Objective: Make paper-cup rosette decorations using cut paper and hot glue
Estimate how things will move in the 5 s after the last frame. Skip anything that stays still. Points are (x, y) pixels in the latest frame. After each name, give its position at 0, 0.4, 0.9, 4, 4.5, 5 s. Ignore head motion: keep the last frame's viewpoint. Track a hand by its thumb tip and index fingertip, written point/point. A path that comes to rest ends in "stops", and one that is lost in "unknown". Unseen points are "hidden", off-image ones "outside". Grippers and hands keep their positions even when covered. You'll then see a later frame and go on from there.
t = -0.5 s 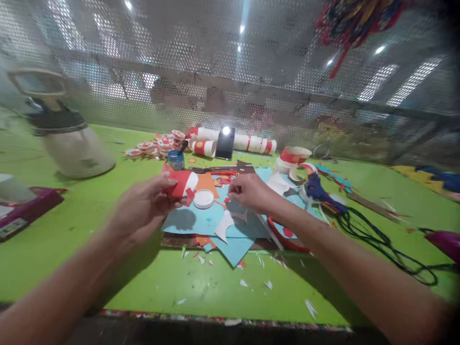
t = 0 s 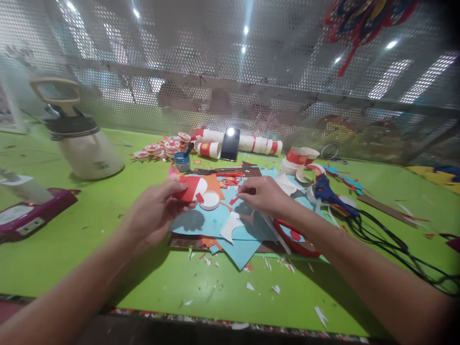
red and white paper-cup cutout: (192, 189) (205, 194) (188, 185) (218, 245) (219, 236) (220, 227)
small red paper strip: (234, 201) (232, 201) hidden hidden hidden (241, 215)
left hand: (190, 189)/(185, 190) (201, 194)/(200, 193) (186, 186)/(186, 186) (220, 242)/(214, 251) unknown
right hand: (240, 194)/(239, 201) (230, 186)/(230, 195) (216, 198)/(217, 203) (239, 218)/(237, 222) (259, 193)/(260, 198) (245, 213)/(250, 218)

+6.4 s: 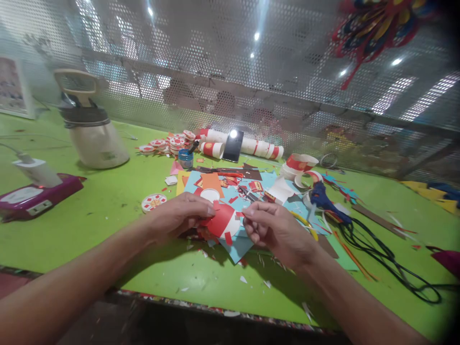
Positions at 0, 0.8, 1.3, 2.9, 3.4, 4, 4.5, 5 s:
red and white paper-cup cutout: (224, 221) (223, 222) (223, 222) (221, 226) (220, 227) (220, 227) (219, 231) (232, 216)
left hand: (218, 215)/(211, 224) (221, 214)/(221, 223) (220, 214)/(218, 222) (216, 217)/(214, 219) (217, 219)/(217, 220) (216, 220)/(216, 218) (216, 218)/(215, 221) (219, 195)/(221, 203)
right hand: (241, 211)/(249, 223) (238, 216)/(250, 230) (237, 216)/(249, 230) (232, 226)/(242, 241) (232, 234)/(243, 245) (230, 232)/(242, 245) (236, 222)/(239, 238) (244, 219)/(250, 229)

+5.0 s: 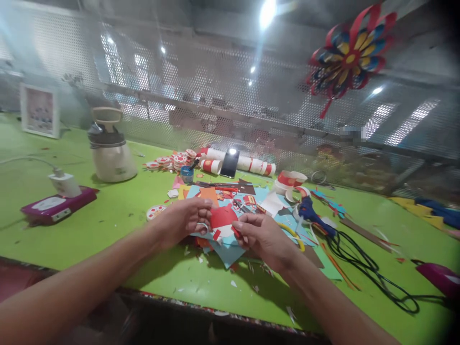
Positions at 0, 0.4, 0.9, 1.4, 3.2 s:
red and white paper-cup cutout: (224, 221) (228, 216) (229, 216) (222, 210) (145, 163)
left hand: (214, 205)/(216, 212) (232, 215)/(221, 216) (232, 213)/(223, 211) (224, 213)/(218, 209) (160, 153)/(166, 152)
right hand: (232, 224)/(239, 233) (239, 217)/(240, 227) (239, 210)/(239, 226) (243, 215)/(240, 194) (240, 203)/(239, 203)

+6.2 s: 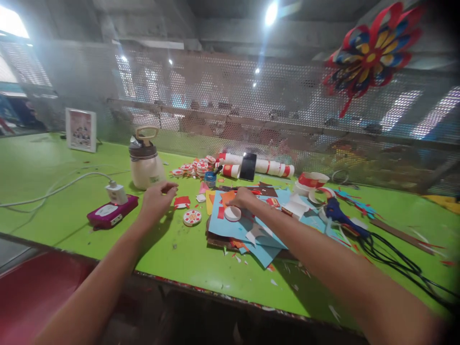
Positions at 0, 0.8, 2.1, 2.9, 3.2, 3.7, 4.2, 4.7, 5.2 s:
orange paper sheet: (229, 197) (300, 302) (291, 302) (297, 308) (295, 308) (295, 310) (298, 321) (300, 257) (298, 267)
left hand: (178, 189)/(179, 187) (280, 277)/(280, 274) (265, 290)/(272, 297) (291, 287)/(284, 303) (289, 286)/(287, 295) (279, 292)/(290, 295) (310, 300)/(303, 316) (312, 269)/(294, 269) (300, 270)/(285, 264)
right hand: (232, 197)/(235, 194) (291, 290)/(288, 289) (320, 301)/(310, 302) (315, 294)/(312, 297) (320, 296)/(315, 300) (322, 301)/(314, 311) (333, 310)/(319, 310) (321, 291)/(317, 288) (339, 312)/(323, 312)

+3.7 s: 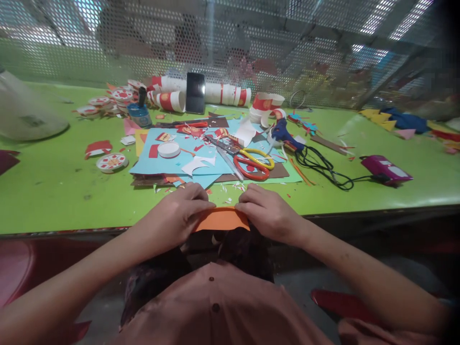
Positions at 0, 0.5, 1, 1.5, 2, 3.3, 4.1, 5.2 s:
orange paper sheet: (223, 219) (219, 227) (221, 174) (218, 185) (231, 206) stops
left hand: (205, 211)/(219, 210) (227, 209)/(224, 222) (226, 182)/(213, 188) (211, 186)/(203, 185) (216, 219)/(221, 223) (214, 209)/(207, 222) (213, 210)/(207, 220) (215, 232)/(223, 228)
right hand: (243, 207)/(239, 216) (247, 211)/(238, 214) (231, 199)/(228, 198) (248, 211)/(235, 215) (254, 217)/(246, 221) (252, 209)/(256, 217) (252, 208)/(255, 212) (249, 228)/(235, 215)

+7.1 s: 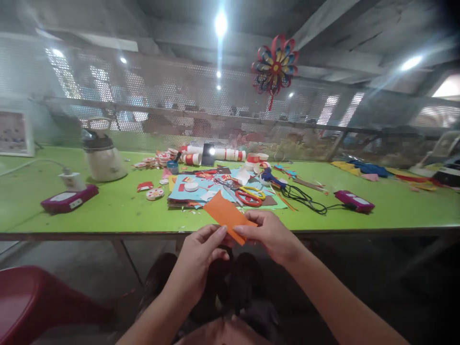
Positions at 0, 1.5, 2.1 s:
orange paper sheet: (229, 216) (203, 231) (193, 204)
left hand: (229, 229)/(233, 235) (212, 251)/(205, 261) (197, 218)/(193, 223)
right hand: (234, 229)/(239, 231) (249, 195)/(248, 191) (243, 185)/(241, 183)

